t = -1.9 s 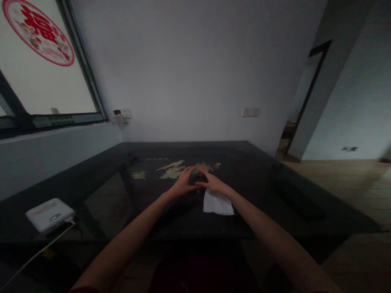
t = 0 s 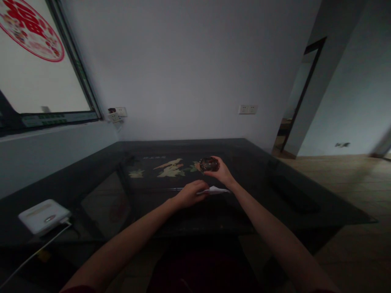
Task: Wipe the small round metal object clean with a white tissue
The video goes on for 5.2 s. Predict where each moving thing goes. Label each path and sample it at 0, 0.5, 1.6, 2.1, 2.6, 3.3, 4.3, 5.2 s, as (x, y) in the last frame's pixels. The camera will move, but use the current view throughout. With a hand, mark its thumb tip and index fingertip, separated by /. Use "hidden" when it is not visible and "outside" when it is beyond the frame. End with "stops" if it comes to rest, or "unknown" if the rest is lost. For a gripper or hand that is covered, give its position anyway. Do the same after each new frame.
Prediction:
small round metal object: (209, 164) (209, 165) (206, 172) (204, 175) (204, 178) (204, 175) (208, 175) (210, 177)
white tissue: (215, 190) (175, 164) (193, 168) (194, 169) (193, 174) (196, 175) (203, 177) (203, 177)
left hand: (206, 195)/(210, 192) (173, 162)/(173, 162) (188, 182)/(202, 175) (193, 182)/(202, 175) (194, 183)/(200, 178) (197, 179)/(196, 186) (205, 186)/(207, 183) (209, 185)/(210, 188)
right hand: (204, 173)/(210, 158) (205, 173)/(210, 158) (200, 182)/(200, 163) (199, 186)/(198, 166) (198, 190)/(195, 170) (199, 188)/(198, 166) (210, 166)/(201, 169) (210, 168)/(203, 168)

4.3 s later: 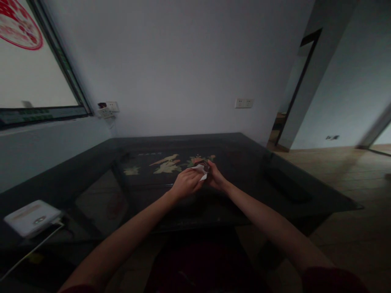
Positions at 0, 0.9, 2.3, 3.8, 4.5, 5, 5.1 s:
left hand: (202, 181)/(204, 177) (206, 180)/(208, 183) (204, 182)/(201, 187) (204, 183)/(201, 188) (205, 184)/(206, 180) (205, 183)/(206, 181) (205, 184)/(204, 185)

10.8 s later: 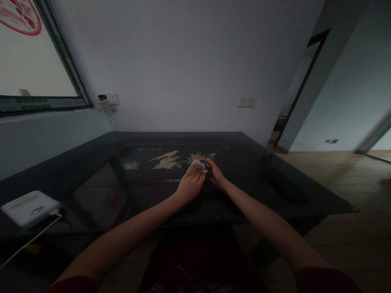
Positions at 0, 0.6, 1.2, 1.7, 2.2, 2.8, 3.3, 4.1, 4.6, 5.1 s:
right hand: (206, 158)/(200, 162) (207, 158)/(199, 163) (205, 159)/(200, 164) (205, 159)/(199, 164) (206, 158)/(200, 163) (205, 158)/(198, 164) (207, 157)/(197, 164) (208, 156)/(200, 154) stops

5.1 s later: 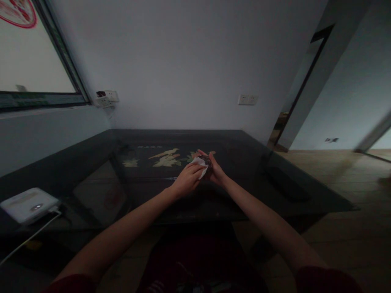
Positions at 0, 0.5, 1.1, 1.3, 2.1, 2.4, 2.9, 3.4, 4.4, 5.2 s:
left hand: (200, 177)/(208, 170) (202, 173)/(205, 169) (202, 176)/(207, 171) (203, 176)/(206, 177) (201, 180)/(204, 172) (206, 181)/(204, 178) (208, 185)/(204, 181) (200, 176)/(205, 171) (201, 179)/(204, 180) (202, 184)/(203, 183)
right hand: (209, 152)/(199, 152) (207, 155)/(199, 152) (206, 155)/(197, 156) (206, 157)/(197, 158) (206, 155)/(198, 165) (204, 157)/(197, 164) (207, 155)/(200, 160) (211, 153)/(199, 163) (208, 155)/(199, 163) (205, 158)/(196, 167)

